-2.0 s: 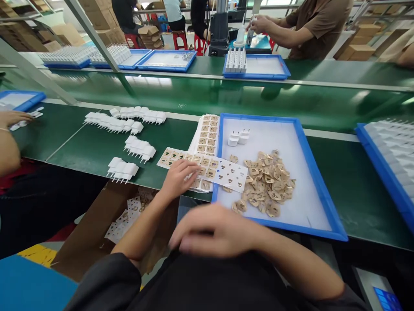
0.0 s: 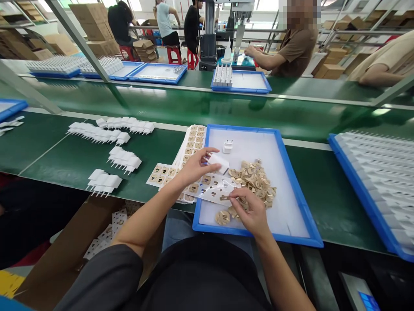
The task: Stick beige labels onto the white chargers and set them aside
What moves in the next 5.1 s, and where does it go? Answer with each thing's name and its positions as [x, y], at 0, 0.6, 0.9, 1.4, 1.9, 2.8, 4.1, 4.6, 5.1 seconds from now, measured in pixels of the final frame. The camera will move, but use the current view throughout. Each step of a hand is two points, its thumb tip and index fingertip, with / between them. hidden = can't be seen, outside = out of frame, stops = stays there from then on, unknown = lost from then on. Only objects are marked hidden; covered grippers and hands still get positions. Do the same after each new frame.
white charger: [219, 162] [215, 198] [213, 202] [213, 202] [212, 203] [211, 200] [164, 185] [115, 182] [115, 185]
beige label: [224, 198] [219, 209] [219, 208] [216, 203] [213, 203] [212, 203] [166, 183] hidden hidden
row of white chargers: [104, 182] [104, 182] [104, 182] [104, 182] [104, 182] [104, 182] [104, 182] [94, 177] [102, 181]
left hand: [221, 166]/[219, 153] [214, 209]/[219, 190] [215, 212]/[218, 194] [216, 213]/[217, 193] [215, 212]/[216, 193] [214, 208]/[210, 196] [166, 190]/[163, 175] [120, 182]/[116, 177] [197, 183]/[198, 174]
right hand: [234, 198]/[231, 198] [224, 209]/[223, 211] [226, 202]/[225, 202] [223, 199]/[222, 199] [218, 200]/[219, 199] [213, 203]/[214, 195] [253, 184]/[253, 178] [249, 186]/[249, 183] [208, 179]/[203, 176]

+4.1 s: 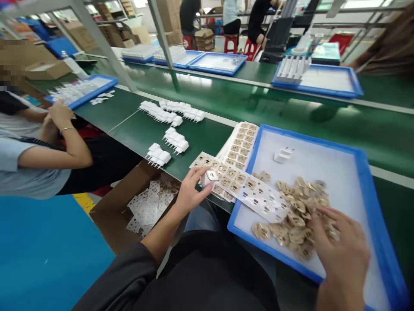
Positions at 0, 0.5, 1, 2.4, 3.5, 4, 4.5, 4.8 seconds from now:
white charger: [210, 177] [166, 159] stops
white charger: [283, 155] [283, 155] [283, 155] hidden [270, 217] [269, 217] stops
beige label: hidden hidden [250, 183] [285, 209] [273, 220] [271, 219] [268, 219] [267, 220]
left hand: [210, 182]/[210, 167] [169, 160]/[167, 155] [241, 186]/[243, 176] [285, 158]/[287, 162] [268, 227]/[270, 210] [268, 226]/[270, 209] [267, 224]/[271, 211] [266, 225]/[266, 213]
right hand: [315, 212]/[315, 204] [308, 212]/[307, 207] [253, 185]/[248, 180] [297, 213]/[293, 213] [284, 219]/[281, 218] [283, 218]/[280, 218] [276, 215]/[277, 216] [284, 215]/[282, 211]

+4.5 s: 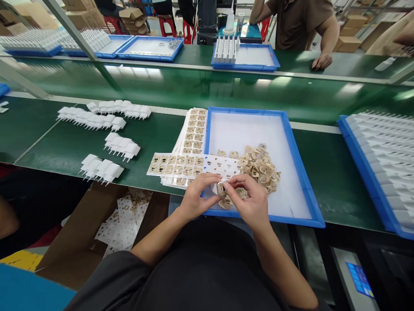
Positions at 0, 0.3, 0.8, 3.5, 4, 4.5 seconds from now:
row of white chargers: [122, 146] [122, 146] [122, 146] [122, 146] [119, 143] [98, 138]
left hand: [224, 194]/[222, 182] [223, 195]/[218, 185] [219, 192]/[218, 191] [108, 141]/[91, 131] [135, 145]/[118, 133] [121, 138]/[104, 129]

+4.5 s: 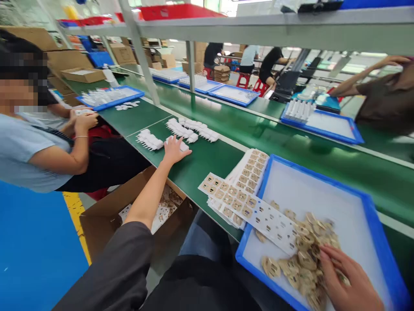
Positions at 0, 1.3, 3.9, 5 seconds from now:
partly used label sheet: [249, 208] [248, 205] [247, 176] [247, 176]
blue tray with white liner: [314, 233] [312, 236] [135, 242] [141, 232]
pile of beige scraps: [309, 257] [309, 257] [132, 247] [148, 210]
left hand: [191, 151]/[183, 140] [243, 217]/[250, 207] [100, 256]/[109, 256] [105, 249]/[110, 250]
right hand: [323, 255]/[320, 249] [344, 259]/[340, 245] [171, 225]/[172, 225] [173, 218]/[174, 218]

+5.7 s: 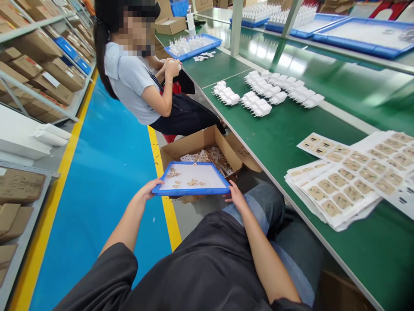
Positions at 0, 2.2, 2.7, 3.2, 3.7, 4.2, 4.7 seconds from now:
partly used label sheet: [365, 169] [365, 169] [365, 169] [363, 180] [319, 163] [323, 167] [328, 169]
stack of label sheets: [353, 179] [353, 179] [353, 179] [347, 185] [320, 182] [329, 187] [333, 187]
blue tray with white liner: [192, 178] [329, 166] outside outside outside hidden hidden
left hand: [166, 183]/[167, 178] [191, 155]/[197, 156] [284, 200]/[287, 199] [391, 196]/[403, 179] [370, 178]/[365, 161] [372, 178]/[366, 162] [380, 179]/[374, 166]
right hand: [229, 185]/[226, 180] outside/[389, 304] unknown

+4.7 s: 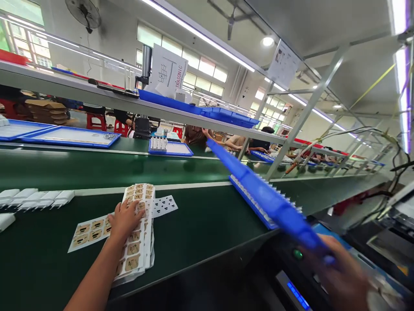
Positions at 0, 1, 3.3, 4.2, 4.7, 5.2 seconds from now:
partly used label sheet: [126, 221] [102, 230] [60, 293] outside outside outside
stack of label sheets: [135, 232] [130, 233] [122, 222] [122, 222] [99, 232] [74, 244]
blue tray with white liner: hidden [191, 225] hidden [168, 227] stops
left hand: [142, 208]/[137, 202] [137, 203]/[126, 200] [52, 265]/[63, 257] outside [26, 279]/[19, 273] [11, 298]/[6, 298]

